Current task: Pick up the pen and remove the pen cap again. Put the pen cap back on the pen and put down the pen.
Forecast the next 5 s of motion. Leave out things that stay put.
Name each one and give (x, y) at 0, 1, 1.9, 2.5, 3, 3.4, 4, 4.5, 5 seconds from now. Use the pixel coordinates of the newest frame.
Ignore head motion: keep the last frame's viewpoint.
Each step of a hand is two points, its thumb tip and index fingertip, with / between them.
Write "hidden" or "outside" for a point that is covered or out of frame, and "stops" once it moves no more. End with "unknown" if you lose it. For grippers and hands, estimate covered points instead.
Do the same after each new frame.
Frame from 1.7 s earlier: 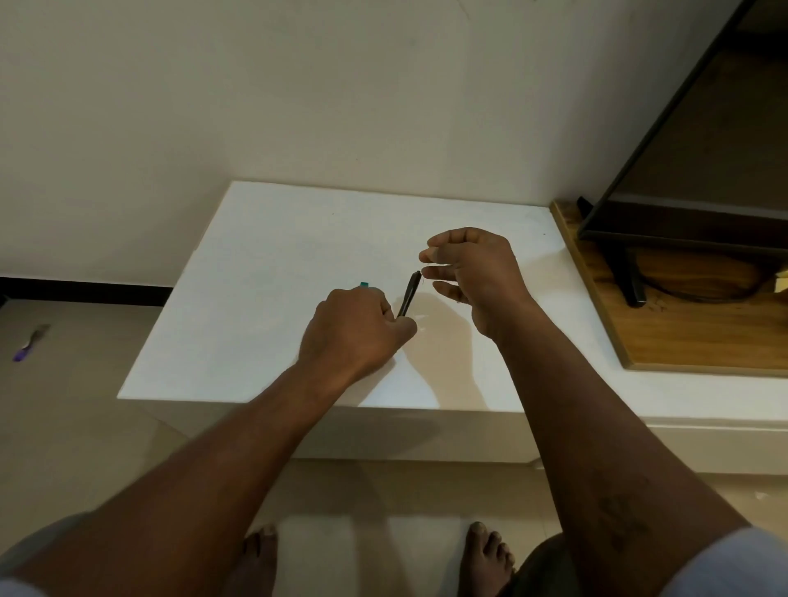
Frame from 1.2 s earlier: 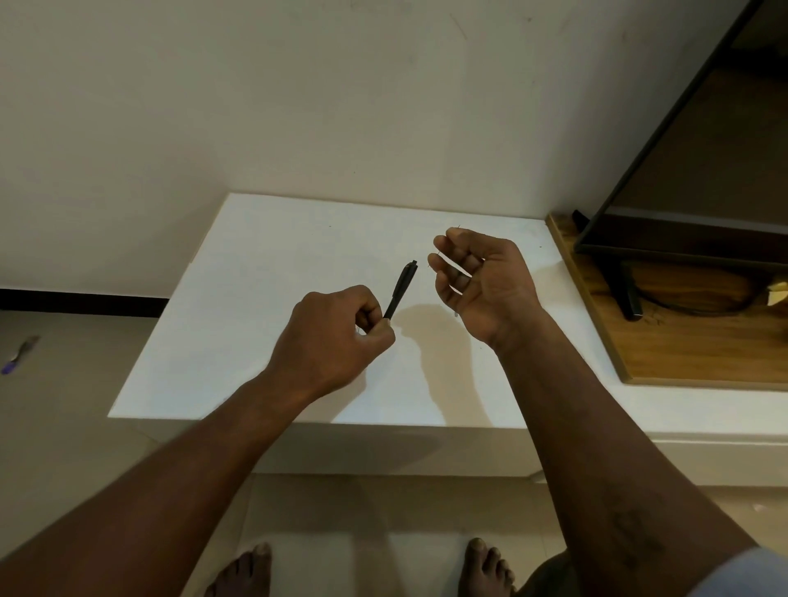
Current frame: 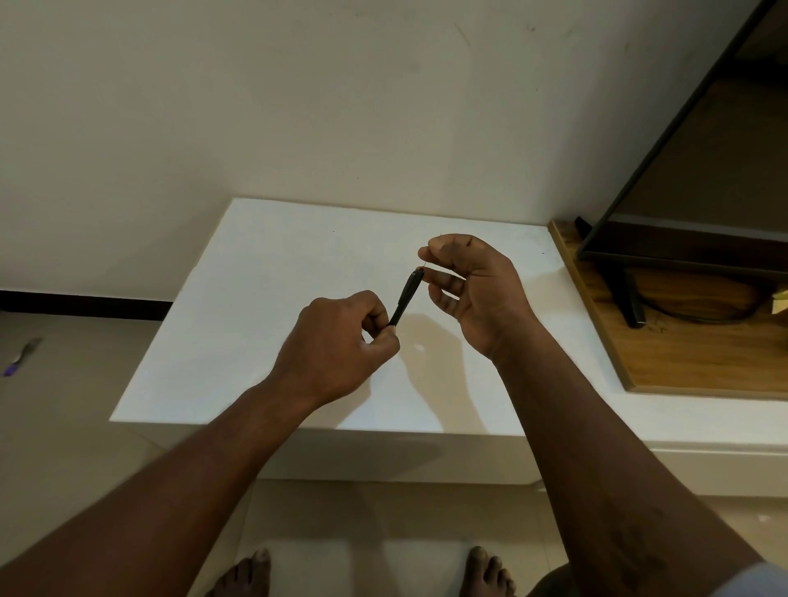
black mechanical pen: (403, 304) (399, 292) (393, 274) (397, 277) (397, 281) (397, 282) (380, 288) (383, 290) (394, 301)
left hand: (392, 328)/(384, 330) (391, 315)/(382, 319) (387, 290)/(376, 275) (387, 297)/(375, 268) (368, 300)/(371, 272) (370, 301)/(373, 272) (394, 296)/(378, 283) (394, 302)/(379, 304) (405, 312)/(386, 314)
right hand: (435, 249)/(432, 247) (420, 254)/(420, 254) (396, 267)/(399, 248) (397, 266)/(402, 241) (399, 267)/(405, 240) (398, 269)/(402, 243) (384, 281)/(385, 262) (465, 262)/(461, 263) (466, 306)/(465, 307)

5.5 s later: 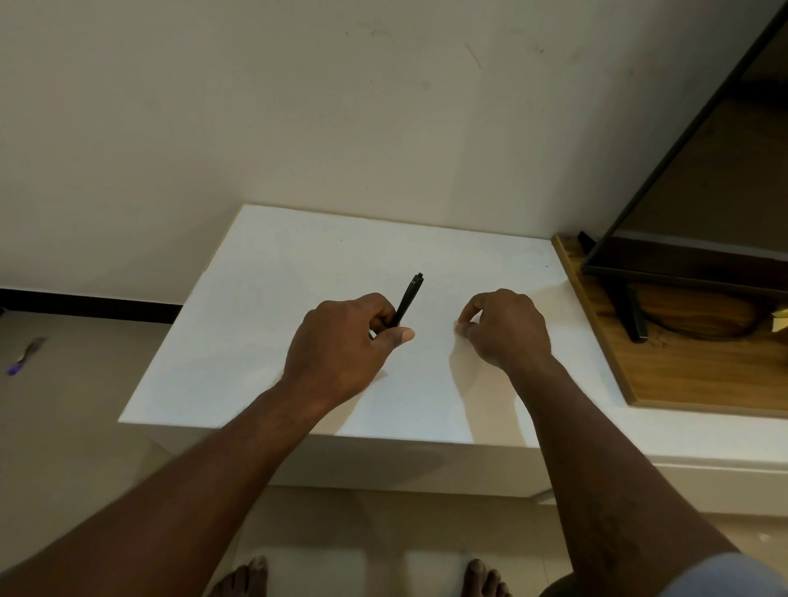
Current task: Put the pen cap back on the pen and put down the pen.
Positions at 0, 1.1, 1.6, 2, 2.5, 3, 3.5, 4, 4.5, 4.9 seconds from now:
black mechanical pen: (401, 310) (396, 304) (395, 306) (396, 306) (391, 302) (384, 293) (374, 290) (378, 297) (387, 306) (392, 305)
tiny white eraser plug: (458, 327) (419, 267) (419, 269) (420, 269) (418, 268) (421, 267) (418, 283) (419, 291) (424, 291) (426, 288)
left hand: (409, 323)/(393, 323) (406, 313)/(385, 316) (405, 312)/(385, 316) (407, 314)/(387, 317) (401, 310)/(384, 311) (387, 293)/(378, 295) (371, 287)/(369, 287) (377, 296)/(374, 293) (388, 305)/(383, 303) (396, 308)/(389, 304)
right hand: (461, 322)/(462, 324) (428, 259)/(424, 263) (424, 263)/(424, 267) (425, 264)/(424, 268) (426, 264)/(423, 269) (428, 266)/(426, 273) (429, 285)/(424, 288) (430, 288)/(426, 292) (429, 282)/(433, 295) (436, 264)/(435, 285)

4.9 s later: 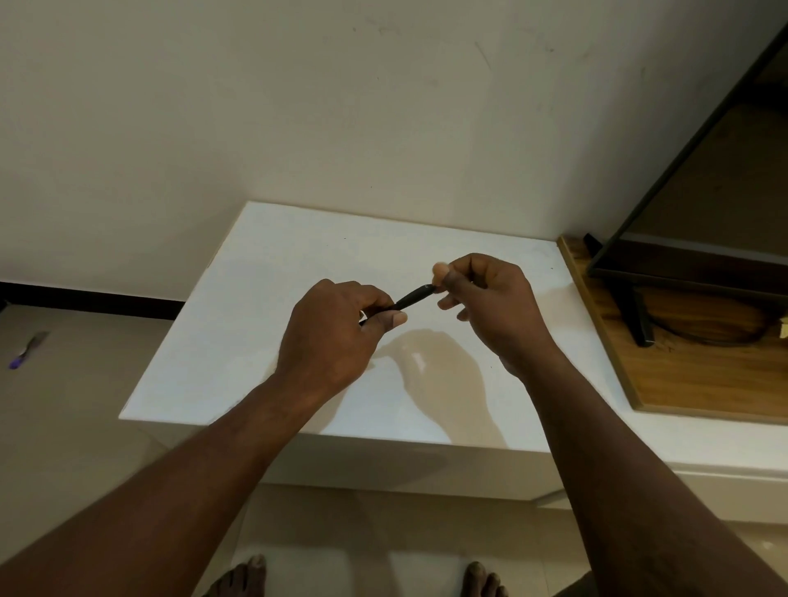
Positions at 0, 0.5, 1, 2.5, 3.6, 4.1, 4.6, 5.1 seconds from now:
right hand: (441, 264)/(440, 285) (450, 280)/(442, 286) (441, 281)/(438, 295) (463, 331)/(465, 332) (452, 277)/(445, 280) (453, 277)/(447, 281) (447, 283)/(441, 286) (444, 284)/(440, 292)

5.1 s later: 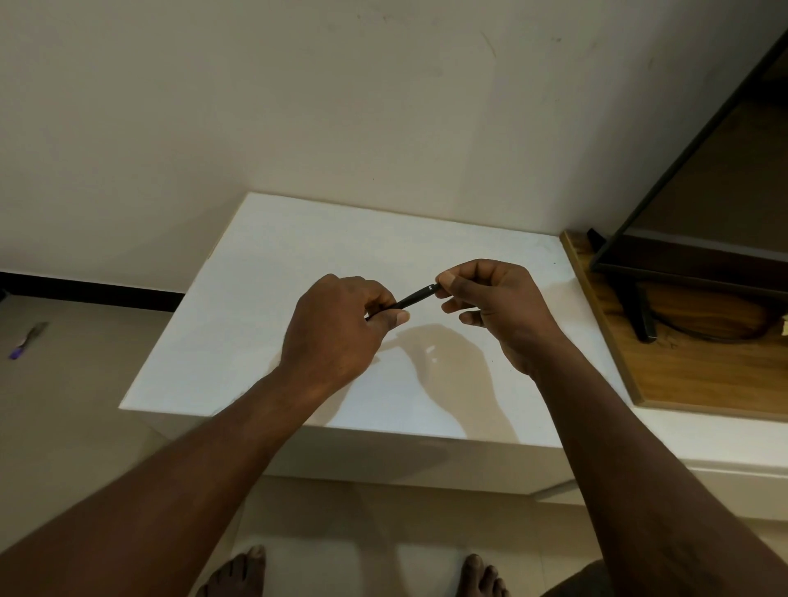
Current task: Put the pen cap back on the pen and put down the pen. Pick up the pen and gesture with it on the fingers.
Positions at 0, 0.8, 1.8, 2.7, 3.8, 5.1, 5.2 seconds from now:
black mechanical pen: (399, 304) (400, 304) (426, 303) (458, 301) (466, 297) stops
small black pen cap: (438, 287) (436, 284) (454, 249) (500, 257) (508, 254) (509, 253) (515, 252)
left hand: (403, 305)/(392, 308) (407, 304)/(396, 304) (405, 335)/(415, 330) (406, 359)/(405, 350) (412, 355)/(410, 353) stops
right hand: (446, 277)/(442, 285) (438, 268)/(443, 288) (447, 253)/(437, 267) (506, 252)/(469, 288) (503, 246)/(483, 291) (503, 243)/(487, 289) (511, 241)/(489, 290)

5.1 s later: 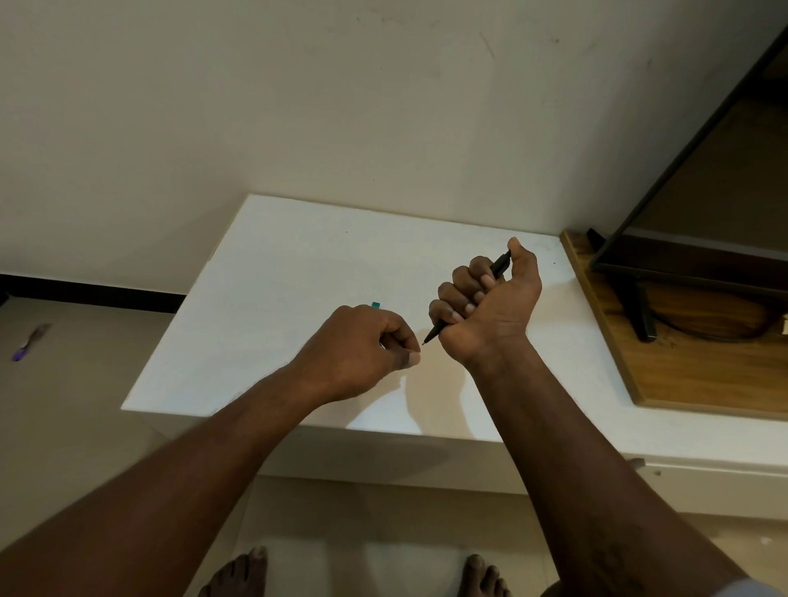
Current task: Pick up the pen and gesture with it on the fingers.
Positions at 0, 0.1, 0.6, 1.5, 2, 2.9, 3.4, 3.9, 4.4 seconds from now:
black mechanical pen: (468, 298) (469, 295) (469, 297) (467, 296) (469, 295) (474, 294) (475, 295) (480, 291) (480, 288)
small black pen cap: (508, 254) (514, 252) (508, 255) (509, 253) (512, 254) (519, 251) (518, 251) (524, 248) (523, 244)
left hand: (414, 355)/(413, 354) (414, 356)/(414, 354) (416, 354)/(416, 354) (416, 352)/(415, 352) (416, 353)/(415, 351) (417, 356)/(416, 357) (403, 364)/(407, 367) (395, 346)/(413, 357) (400, 343)/(417, 357)
right hand: (502, 244)/(486, 289) (510, 242)/(489, 290) (506, 244)/(488, 289) (506, 243)/(487, 289) (510, 242)/(488, 290) (516, 242)/(493, 288) (516, 241)/(494, 288) (524, 237)/(499, 285) (523, 231)/(497, 283)

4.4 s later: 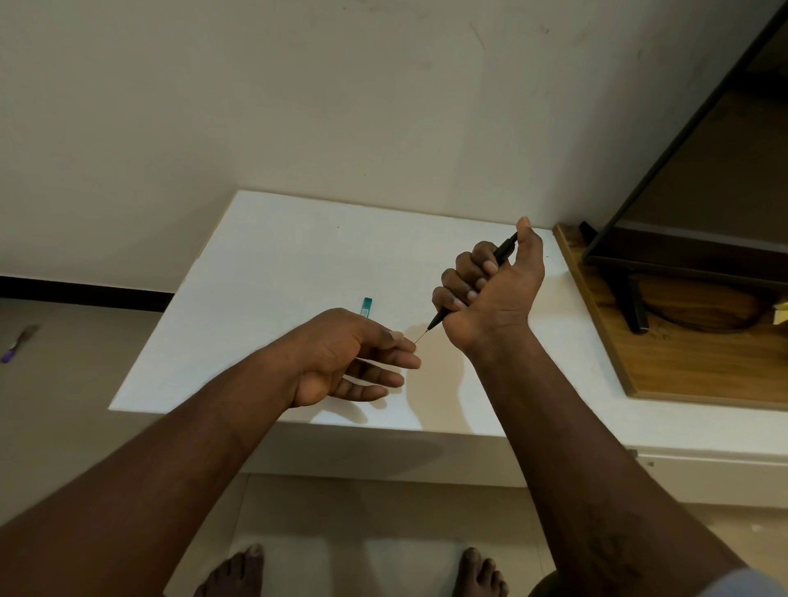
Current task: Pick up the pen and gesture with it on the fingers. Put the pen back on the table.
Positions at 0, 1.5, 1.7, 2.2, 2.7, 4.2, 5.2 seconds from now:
black mechanical pen: (473, 282) (472, 282) (471, 282) (468, 283) (465, 285) (420, 273) (408, 300)
small black pen cap: (515, 236) (514, 238) (512, 238) (508, 239) (505, 240) (433, 220) (406, 257)
left hand: (393, 338)/(410, 352) (399, 334)/(408, 352) (399, 331)/(409, 350) (402, 328)/(413, 346) (403, 325)/(417, 343) (400, 317)/(403, 324) (353, 316)/(359, 301)
right hand: (515, 223)/(489, 276) (507, 230)/(490, 276) (507, 230)/(490, 277) (503, 231)/(487, 277) (497, 234)/(481, 279) (424, 257)/(395, 259) (397, 307)/(411, 317)

